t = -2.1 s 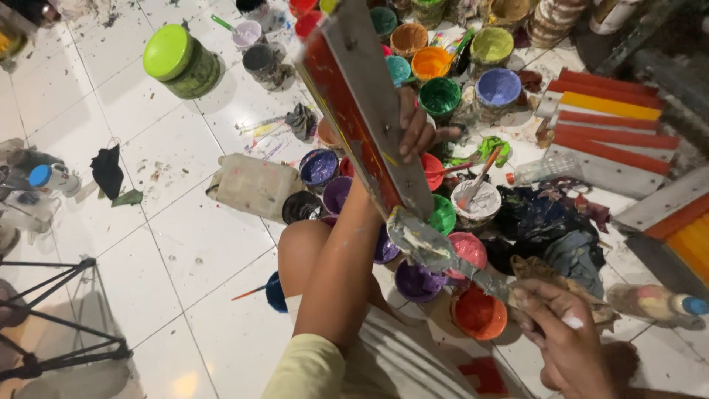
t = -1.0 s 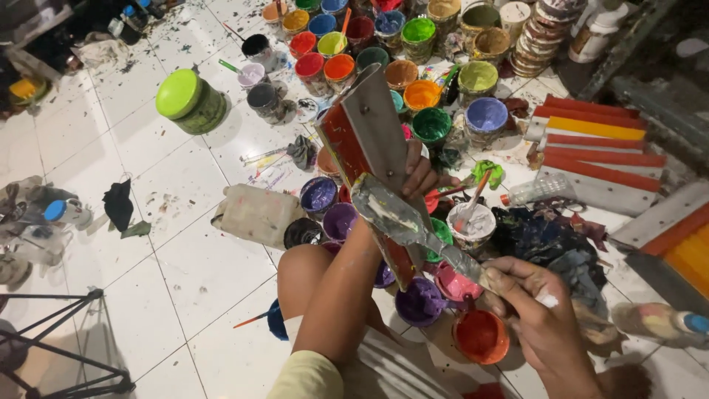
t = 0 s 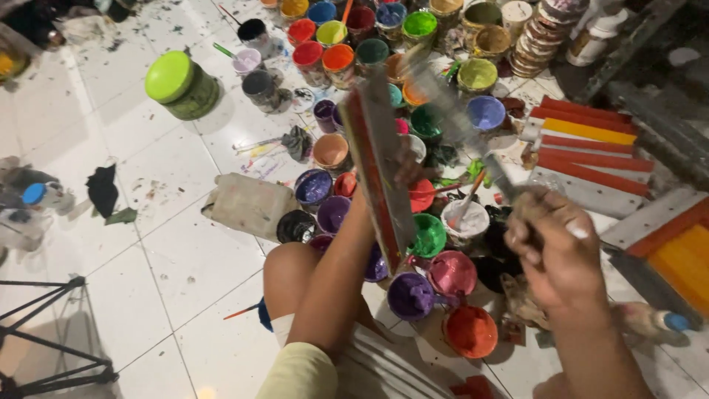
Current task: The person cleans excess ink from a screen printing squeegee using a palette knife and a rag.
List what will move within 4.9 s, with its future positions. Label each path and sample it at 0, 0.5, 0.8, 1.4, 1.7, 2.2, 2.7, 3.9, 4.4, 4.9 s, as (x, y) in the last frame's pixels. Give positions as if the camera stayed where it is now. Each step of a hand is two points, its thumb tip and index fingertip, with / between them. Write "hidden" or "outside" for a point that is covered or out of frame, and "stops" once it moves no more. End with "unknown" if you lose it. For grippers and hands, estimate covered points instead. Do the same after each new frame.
metal squeegee with red blade: (378, 168) (266, 103) (242, 111) (169, 146) (138, 159) (129, 172) (136, 125) (208, 168) (204, 167) (201, 167)
ink-covered palette knife: (471, 139) (497, 178) (487, 173) (368, 147) (338, 165) (328, 180) (339, 119) (280, 95) (276, 87) (245, 78)
left hand: (343, 148)/(358, 143) (254, 102)/(278, 101) (220, 107)/(240, 98) (151, 150)/(166, 157) (126, 167)/(144, 178) (115, 180)/(137, 193) (124, 127)/(129, 144) (203, 172)/(201, 187) (198, 172)/(200, 180) (195, 171)/(190, 181)
right hand: (522, 207)/(518, 200) (524, 194)/(523, 192) (517, 191)/(515, 190) (397, 161)/(397, 160) (364, 175)/(365, 175) (355, 186)/(355, 186) (339, 118)/(336, 115) (294, 101)/(294, 101) (291, 96)/(292, 93) (247, 76)/(266, 79)

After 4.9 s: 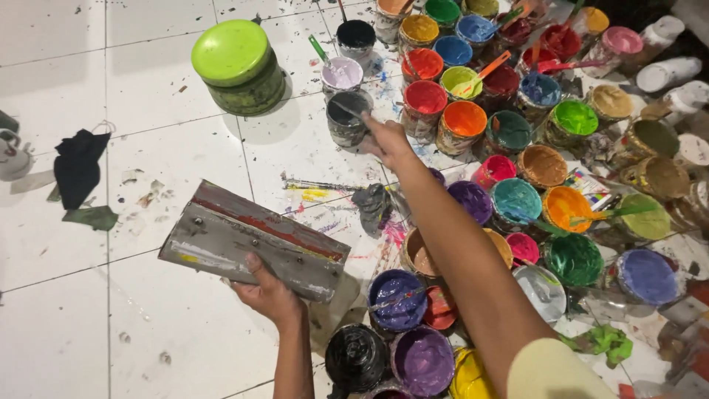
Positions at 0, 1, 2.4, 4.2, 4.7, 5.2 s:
metal squeegee with red blade: (257, 243) (564, 329) outside outside outside outside
left hand: (249, 256)/(229, 255) (567, 346)/(519, 300) outside outside outside outside
right hand: (361, 113)/(376, 120) outside outside outside outside outside

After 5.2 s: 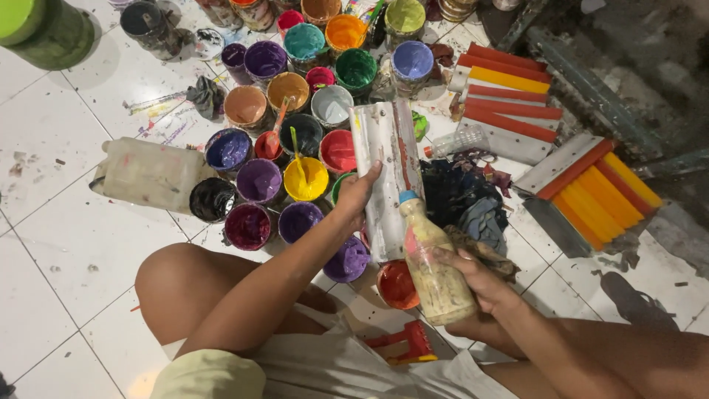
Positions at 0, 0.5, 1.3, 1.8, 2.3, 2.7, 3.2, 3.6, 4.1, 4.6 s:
metal squeegee with red blade: (389, 177) (383, 180) (377, 181) (381, 180) (388, 172) (389, 158) (382, 165) (409, 190) (424, 208) (430, 202)
stained plastic bottle with blue cap: (434, 262) (435, 263) (528, 217) (566, 259) (559, 251) stops
small purple-stained rag: (496, 178) (496, 178) (496, 178) (496, 178) (496, 178) (489, 174) (488, 168) (553, 153) (495, 166) (464, 202)
left hand: (381, 159)/(383, 173) (372, 159)/(375, 175) (366, 152)/(363, 168) (381, 150)/(367, 168) (385, 136)/(381, 161) (378, 131)/(385, 149) (372, 133)/(378, 153) (403, 145)/(397, 169) (421, 175)/(410, 188) (442, 173)/(428, 186)
right hand: (428, 247)/(422, 252) (432, 247)/(419, 257) (510, 236)/(528, 216) (539, 256)/(576, 258) (519, 260)/(539, 270) (488, 188)/(497, 169) (499, 175)/(509, 178) (547, 128)/(552, 126) (489, 171)/(488, 156) (469, 205)/(455, 197)

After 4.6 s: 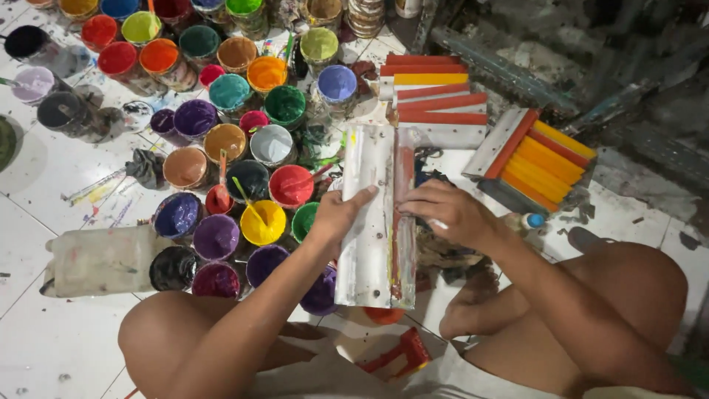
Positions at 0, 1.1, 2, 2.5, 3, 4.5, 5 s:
metal squeegee with red blade: (377, 216) (381, 205) (381, 205) (376, 200) (375, 196) (382, 224) (382, 218)
small purple-stained rag: (408, 207) (411, 197) (402, 211) (392, 241) (394, 259) (416, 191) (403, 221)
left hand: (380, 186)/(372, 201) (376, 178)/(368, 193) (362, 181)/(355, 195) (363, 177)/(355, 191) (370, 169)/(362, 185) (379, 194)/(369, 203) (370, 192)/(359, 202)
right hand: (415, 209)/(399, 205) (427, 200)/(408, 205) (412, 218)/(399, 218) (403, 243)/(389, 245) (410, 255)/(397, 263) (423, 199)/(408, 196) (411, 221)/(394, 222)

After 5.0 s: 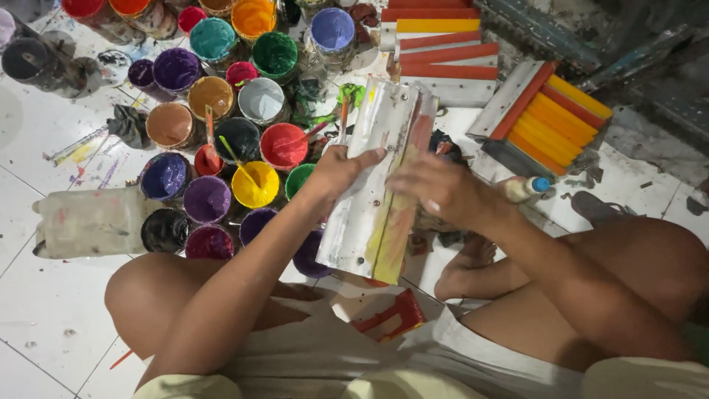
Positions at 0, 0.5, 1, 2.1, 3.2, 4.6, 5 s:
metal squeegee with red blade: (378, 181) (380, 194) (380, 201) (376, 202) (396, 220) stops
small purple-stained rag: (399, 184) (412, 186) (442, 134) (445, 132) (434, 127) (429, 142) (435, 132)
left hand: (365, 153)/(354, 163) (371, 164)/(361, 173) (376, 172)/(365, 182) (367, 170)/(357, 180) (405, 198)/(392, 206) (408, 201)/(396, 208) (402, 199)/(390, 207)
right hand: (409, 184)/(390, 185) (420, 189)/(404, 186) (441, 148)/(432, 138) (447, 143)/(433, 134) (426, 132)/(420, 123) (434, 153)/(412, 152) (436, 139)/(423, 134)

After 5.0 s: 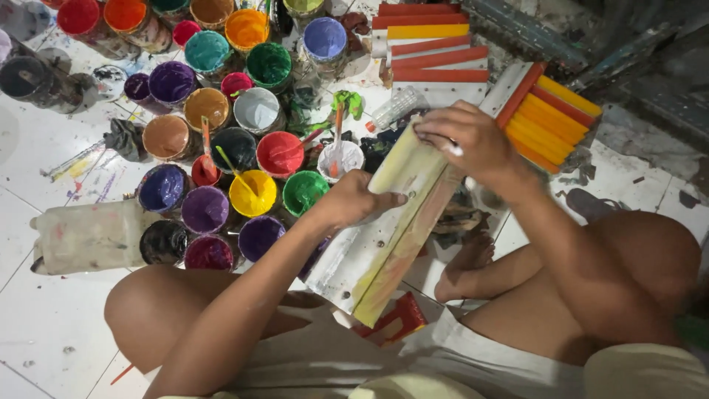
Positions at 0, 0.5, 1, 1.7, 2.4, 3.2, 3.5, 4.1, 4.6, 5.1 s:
metal squeegee with red blade: (387, 224) (383, 211) (389, 183) (389, 179) (379, 179) (380, 180) (383, 179) (384, 193) (348, 163) (349, 156)
small purple-stained rag: (428, 134) (420, 172) (381, 219) (383, 234) (379, 252) (375, 247) (401, 212) (426, 117) (402, 214) (398, 210)
left hand: (397, 201)/(386, 210) (386, 186)/(381, 198) (375, 167)/(371, 179) (374, 163)/(369, 175) (376, 163)/(370, 174) (372, 155)/(371, 164) (375, 155)/(372, 167) (373, 172)/(368, 180) (337, 140)/(334, 151) (339, 134)/(338, 145)
right hand: (428, 141)/(416, 136) (415, 173)/(403, 166) (384, 228)/(371, 231) (397, 265)/(378, 253) (393, 276)/(385, 275) (400, 261)/(380, 260) (413, 226)/(407, 224) (425, 150)/(417, 141) (407, 249)/(393, 246) (401, 254)/(385, 250)

